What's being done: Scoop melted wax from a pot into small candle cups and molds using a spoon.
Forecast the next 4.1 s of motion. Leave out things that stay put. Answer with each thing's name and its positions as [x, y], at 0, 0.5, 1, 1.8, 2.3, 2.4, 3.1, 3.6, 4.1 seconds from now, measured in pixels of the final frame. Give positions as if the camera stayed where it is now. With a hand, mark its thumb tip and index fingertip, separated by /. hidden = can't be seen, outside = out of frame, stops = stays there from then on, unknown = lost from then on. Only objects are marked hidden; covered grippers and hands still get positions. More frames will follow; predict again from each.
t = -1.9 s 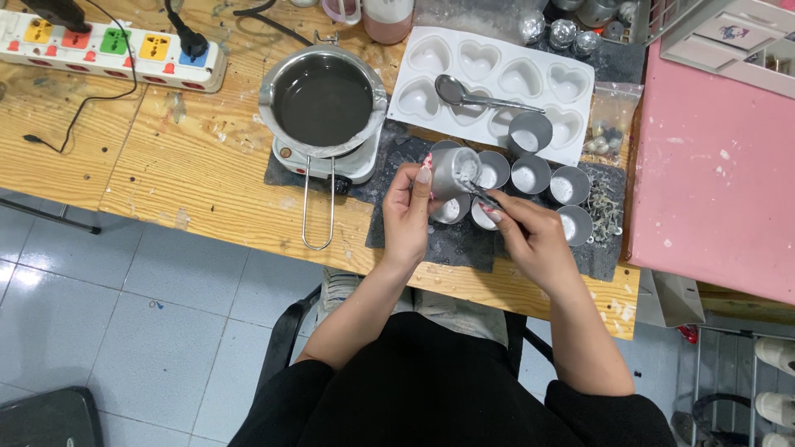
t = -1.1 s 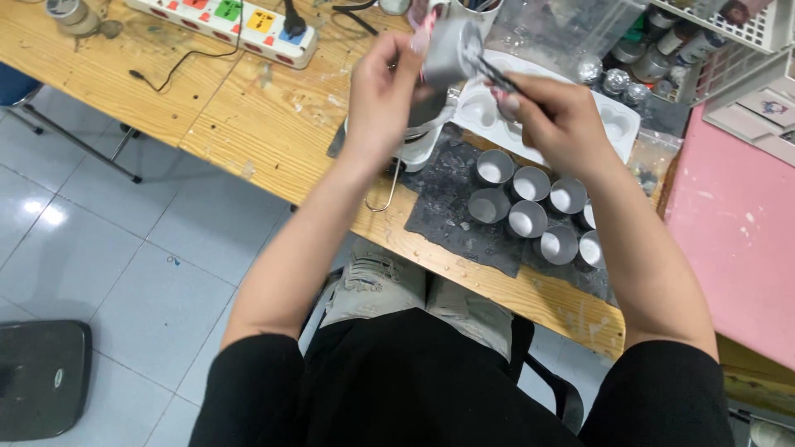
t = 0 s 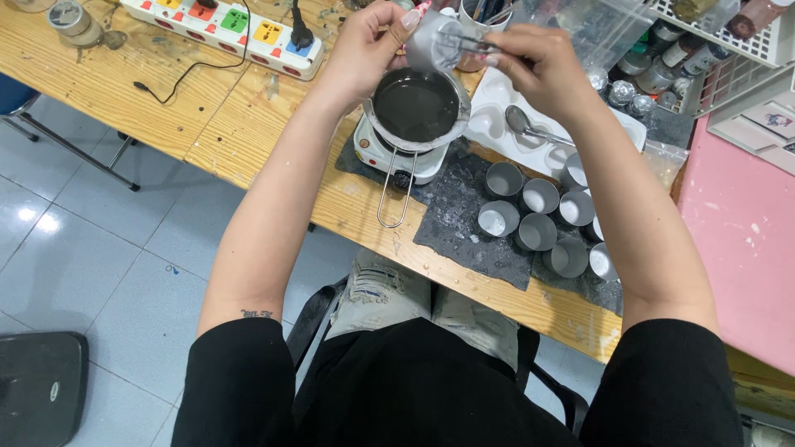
small silver metal candle cup: [434, 42] [428, 41] [431, 45] [427, 43] [430, 46] [432, 45] [504, 160] [476, 165] [481, 165]
metal tweezers: [479, 46] [480, 74] [476, 62] [483, 56] [483, 52] [480, 76] [578, 137] [580, 193] [592, 195]
left hand: [415, 20]/[415, 34] [404, 20]/[410, 32] [407, 23]/[411, 36] [402, 22]/[408, 32] [408, 24]/[408, 38] [411, 25]/[411, 37] [496, 193]/[489, 183] [475, 195]/[472, 192] [477, 256]/[459, 229]
right hand: [488, 60]/[481, 42] [485, 84]/[472, 68] [480, 74]/[471, 57] [489, 72]/[478, 59] [493, 68]/[481, 53] [480, 87]/[473, 74] [577, 159]/[577, 142] [575, 210]/[572, 193] [586, 216]/[584, 199]

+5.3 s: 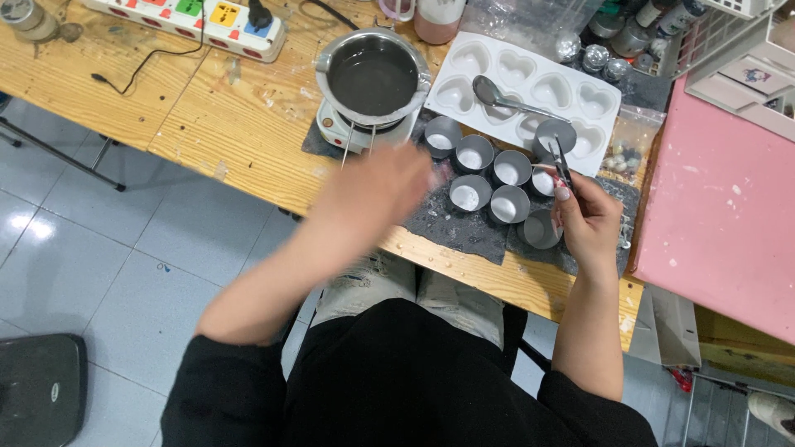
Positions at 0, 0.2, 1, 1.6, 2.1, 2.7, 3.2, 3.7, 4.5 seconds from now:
metal tweezers: [560, 165] [557, 162] [472, 125] [437, 132] [431, 123] [468, 98] [430, 92] [431, 83] [424, 93]
left hand: [426, 191]/[418, 178] [379, 87]/[366, 80] [331, 158]/[327, 161] [371, 174]/[397, 193] [370, 174]/[398, 192] [371, 176]/[399, 193] [394, 193]/[401, 188] stops
right hand: [557, 186]/[552, 172] [555, 185]/[549, 170] [478, 140]/[472, 116] [455, 151]/[446, 134] [441, 137]/[437, 126] [477, 108]/[484, 93] [424, 101]/[438, 92] [439, 87]/[445, 79] [424, 101]/[429, 90]

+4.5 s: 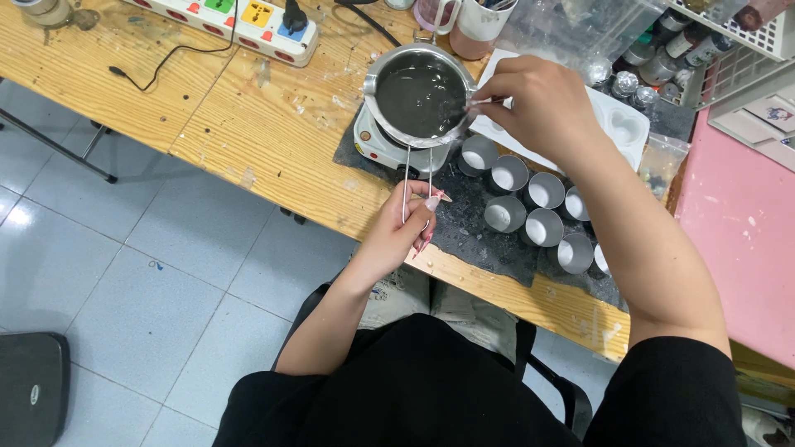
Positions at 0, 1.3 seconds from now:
metal tweezers: [476, 103] [521, 112]
right hand: [475, 111]/[481, 101] [554, 119]/[546, 116]

